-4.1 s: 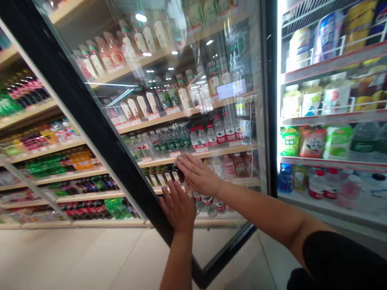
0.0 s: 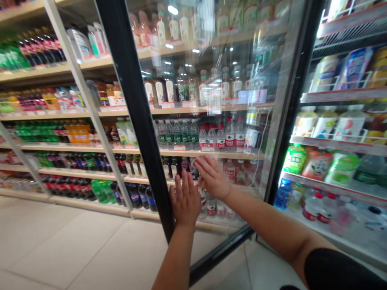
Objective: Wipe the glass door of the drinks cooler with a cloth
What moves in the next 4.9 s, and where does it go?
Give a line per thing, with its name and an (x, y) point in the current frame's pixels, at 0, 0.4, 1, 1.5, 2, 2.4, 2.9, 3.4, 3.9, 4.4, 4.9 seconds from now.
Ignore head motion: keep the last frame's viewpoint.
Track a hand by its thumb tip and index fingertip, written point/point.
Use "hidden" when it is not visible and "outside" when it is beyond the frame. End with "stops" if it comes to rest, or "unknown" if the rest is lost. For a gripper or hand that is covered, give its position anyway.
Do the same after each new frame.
small pale cloth: (200, 171) (204, 168) (228, 163) (248, 155) (257, 153) (264, 152) (247, 144) (215, 159) (199, 172) (197, 173) (187, 152)
right hand: (203, 178)/(194, 168) (208, 172)/(200, 160) (231, 162)/(227, 151) (253, 154)/(255, 140) unknown

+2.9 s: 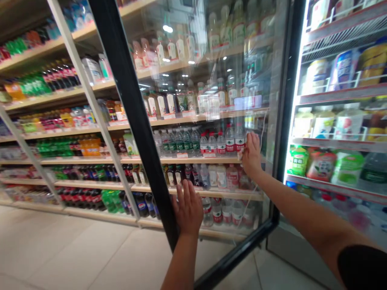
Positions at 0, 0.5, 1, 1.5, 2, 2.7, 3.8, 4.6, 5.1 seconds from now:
small pale cloth: (244, 149) (213, 166) (198, 178) (197, 179) (186, 161) (180, 175) (221, 182) (220, 172) (208, 182)
right hand: (248, 152)/(248, 136) (218, 167)/(212, 154) (198, 182)/(189, 173) (197, 181)/(186, 173) (187, 169)/(175, 161) (186, 179)/(172, 177) (225, 189)/(213, 193) (228, 174)/(216, 172) (216, 194)/(204, 189)

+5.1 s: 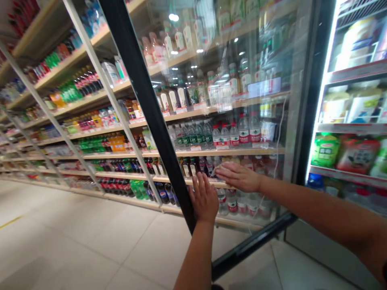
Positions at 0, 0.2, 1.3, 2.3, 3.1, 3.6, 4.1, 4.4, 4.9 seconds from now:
small pale cloth: (221, 172) (229, 154) (226, 150) (217, 182) (262, 154) (287, 143) (279, 146) (274, 148) (218, 185)
left hand: (211, 186)/(206, 175) (211, 185)/(205, 175) (211, 185)/(205, 175) (217, 194)/(210, 183) (218, 191)/(212, 181) (216, 189)/(211, 180) (216, 190)/(210, 180) (217, 189)/(211, 180) (222, 197)/(226, 189)
right hand: (229, 183)/(218, 179) (241, 158)/(228, 154) (231, 167)/(226, 156) (225, 184)/(215, 176) (262, 151)/(268, 136) (279, 141)/(285, 126) unknown

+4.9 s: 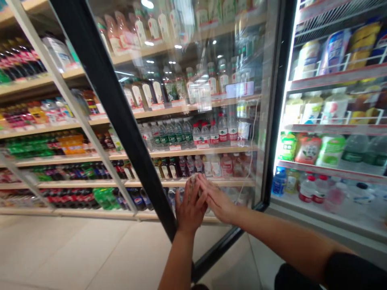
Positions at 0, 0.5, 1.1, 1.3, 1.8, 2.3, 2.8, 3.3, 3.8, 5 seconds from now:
small pale cloth: (198, 186) (198, 199) (176, 189) (192, 217) (205, 201) (210, 180) (209, 169) (220, 165) (226, 164) (214, 135)
left hand: (202, 198)/(206, 189) (197, 206)/(206, 193) (197, 200)/(189, 189) (202, 215)/(199, 203) (210, 205)/(211, 192) (218, 190)/(218, 177) (219, 202)/(209, 181) (201, 193)/(196, 183) stops
right hand: (207, 194)/(201, 176) (220, 166)/(222, 151) (221, 167)/(221, 152) (221, 167)/(221, 152) (222, 167)/(222, 152) (220, 166)/(220, 152) (210, 187)/(208, 170) (224, 179)/(216, 170) (230, 173)/(227, 160) (213, 151)/(215, 134)

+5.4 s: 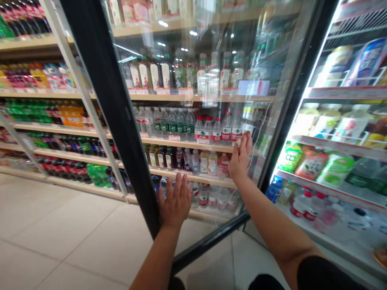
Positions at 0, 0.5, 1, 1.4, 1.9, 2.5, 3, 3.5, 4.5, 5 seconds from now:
small pale cloth: (243, 142) (262, 153) (263, 152) (247, 140) (215, 153) (173, 162) (198, 149) (231, 138) (258, 161) (252, 173)
right hand: (237, 150)/(246, 136) (259, 152)/(265, 147) (258, 150)/(262, 144) (242, 150)/(249, 135) (213, 163)/(214, 147) (181, 175)/(167, 163) (202, 164)/(194, 149) (227, 151)/(228, 135) (258, 158)/(262, 153) (250, 171)/(256, 165)

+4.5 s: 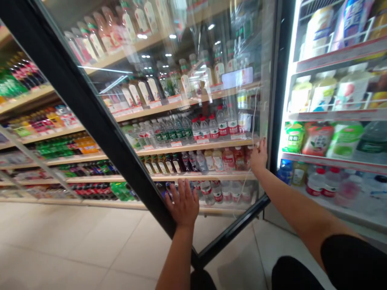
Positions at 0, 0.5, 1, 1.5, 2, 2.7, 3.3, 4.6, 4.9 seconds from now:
small pale cloth: (257, 148) (253, 161) (239, 166) (214, 175) (182, 156) (189, 163) (181, 147) (193, 164) (199, 166)
left hand: (194, 191)/(186, 180) (194, 191)/(187, 180) (193, 191)/(187, 180) (193, 191)/(187, 181) (194, 192)/(188, 182) (196, 195)/(189, 186) (192, 192)/(187, 181) (203, 186)/(191, 167) (209, 173)/(200, 159)
right hand: (256, 145)/(260, 139) (251, 159)/(256, 152) (235, 170)/(239, 157) (213, 184)/(207, 175) (188, 168)/(175, 157) (194, 171)/(180, 163) (191, 158)/(173, 149) (199, 180)/(188, 168) (214, 151)/(214, 134)

